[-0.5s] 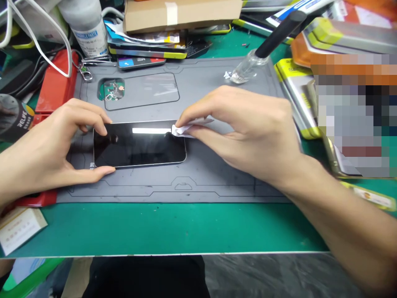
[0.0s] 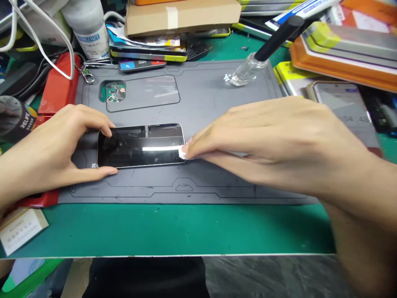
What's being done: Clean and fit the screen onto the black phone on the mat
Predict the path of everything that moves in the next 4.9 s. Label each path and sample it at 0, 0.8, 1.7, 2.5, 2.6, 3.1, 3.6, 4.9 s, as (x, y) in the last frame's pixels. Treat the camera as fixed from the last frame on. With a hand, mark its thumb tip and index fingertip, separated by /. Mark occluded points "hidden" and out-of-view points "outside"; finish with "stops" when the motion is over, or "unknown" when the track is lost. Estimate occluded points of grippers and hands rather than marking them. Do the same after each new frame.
black phone: (141, 147) (141, 146) (141, 145) (142, 149) (143, 150) (140, 155) (130, 162) (130, 162)
white cleaning wipe: (184, 151) (180, 143) (202, 130) (188, 140) (187, 142) (186, 153) (184, 155) (162, 162)
left hand: (113, 169)/(108, 132) (115, 167)/(111, 135) (107, 165)/(105, 128) (110, 171)/(103, 143) (111, 172)/(113, 129) (116, 179)/(126, 125) (97, 133)/(113, 119) (90, 130)/(102, 133)
right hand: (198, 144)/(186, 160) (199, 142)/(186, 155) (209, 118)/(194, 123) (187, 131)/(186, 140) (185, 134)/(184, 141) (179, 145)/(186, 152) (180, 146)/(184, 154) (154, 161)/(155, 170)

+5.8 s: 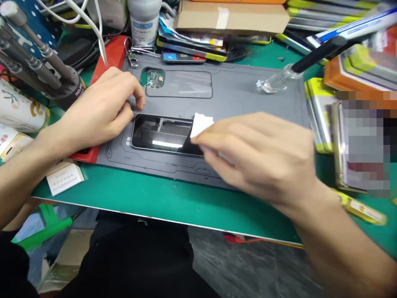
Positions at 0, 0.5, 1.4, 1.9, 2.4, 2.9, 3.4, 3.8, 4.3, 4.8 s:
white cleaning wipe: (201, 127) (185, 132) (183, 128) (209, 122) (200, 113) (144, 110) (178, 135) (138, 127) (132, 129) (207, 146)
left hand: (131, 105)/(140, 110) (126, 107)/(139, 112) (121, 109)/(138, 108) (130, 104)/(132, 108) (116, 101)/(112, 112) (100, 78)/(97, 98) (112, 89)/(112, 102) (109, 87)/(109, 100) (108, 82)/(104, 97) (110, 86)/(109, 97)
right hand: (201, 149)/(191, 150) (186, 166)/(168, 159) (183, 155)/(169, 140) (201, 140)/(189, 144) (187, 138)/(174, 134) (133, 150)/(130, 126) (180, 163)/(167, 140) (136, 156)/(130, 134) (119, 159)/(122, 132) (182, 164)/(178, 137)

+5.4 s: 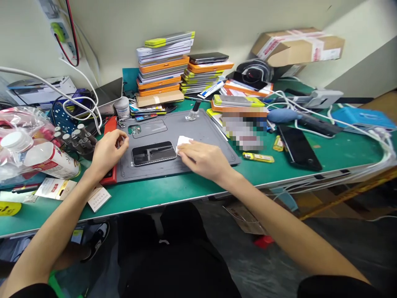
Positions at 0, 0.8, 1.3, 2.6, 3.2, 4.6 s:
clear black-rimmed screen glass: (150, 128) (152, 129) (157, 124) (158, 149) (158, 151) (156, 152)
left hand: (126, 141)/(126, 142) (140, 138)/(138, 123) (138, 142)/(132, 122) (146, 162)/(142, 145) (146, 165)/(144, 148) (145, 166)/(146, 149)
right hand: (182, 152)/(176, 154) (177, 119)/(167, 115) (178, 109)/(166, 119) (174, 159)/(161, 142) (173, 162)/(164, 148) (173, 159)/(162, 145)

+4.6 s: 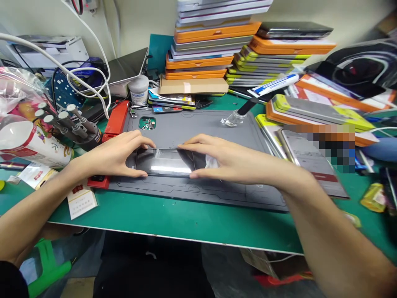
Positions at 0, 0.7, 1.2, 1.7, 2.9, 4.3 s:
clear black-rimmed screen glass: (165, 161) (165, 160) (166, 159) (166, 158) (171, 128) (170, 138)
left hand: (147, 174)/(153, 150) (148, 174)/(154, 149) (147, 173)/(154, 148) (148, 174)/(154, 146) (142, 156)/(149, 114) (145, 156)/(154, 135)
right hand: (185, 178)/(175, 150) (192, 162)/(177, 153) (189, 164)/(177, 152) (188, 168)/(177, 152) (204, 128)/(197, 122) (178, 161)/(191, 102)

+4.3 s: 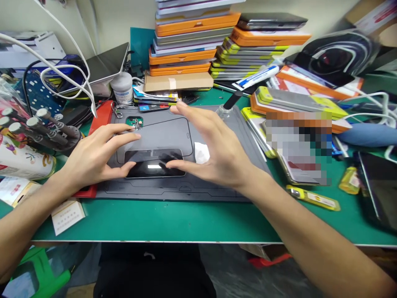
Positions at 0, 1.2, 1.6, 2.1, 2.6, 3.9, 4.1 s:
clear black-rimmed screen glass: (155, 141) (155, 159) (156, 160) stops
left hand: (132, 161)/(139, 138) (139, 174)/(138, 145) (139, 176)/(140, 150) (139, 178)/(140, 151) (139, 179)/(140, 151) (138, 179)/(137, 151) (137, 178)/(136, 152)
right hand: (166, 163)/(171, 102) (176, 174)/(171, 147) (174, 178)/(171, 151) (175, 177)/(175, 154) (175, 178)/(173, 153) (174, 183)/(168, 151) (177, 182)/(167, 151)

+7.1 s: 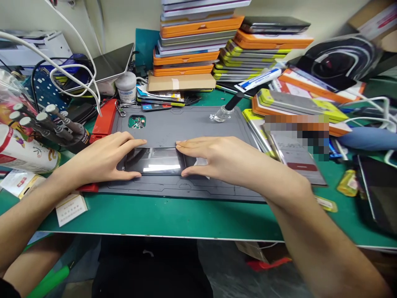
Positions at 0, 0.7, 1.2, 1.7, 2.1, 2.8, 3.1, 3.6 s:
left hand: (140, 172)/(145, 144) (140, 173)/(145, 136) (140, 173)/(145, 137) (139, 173)/(144, 140) (139, 173)/(144, 141) (140, 173)/(145, 140) (141, 174)/(146, 141) (141, 174)/(146, 143)

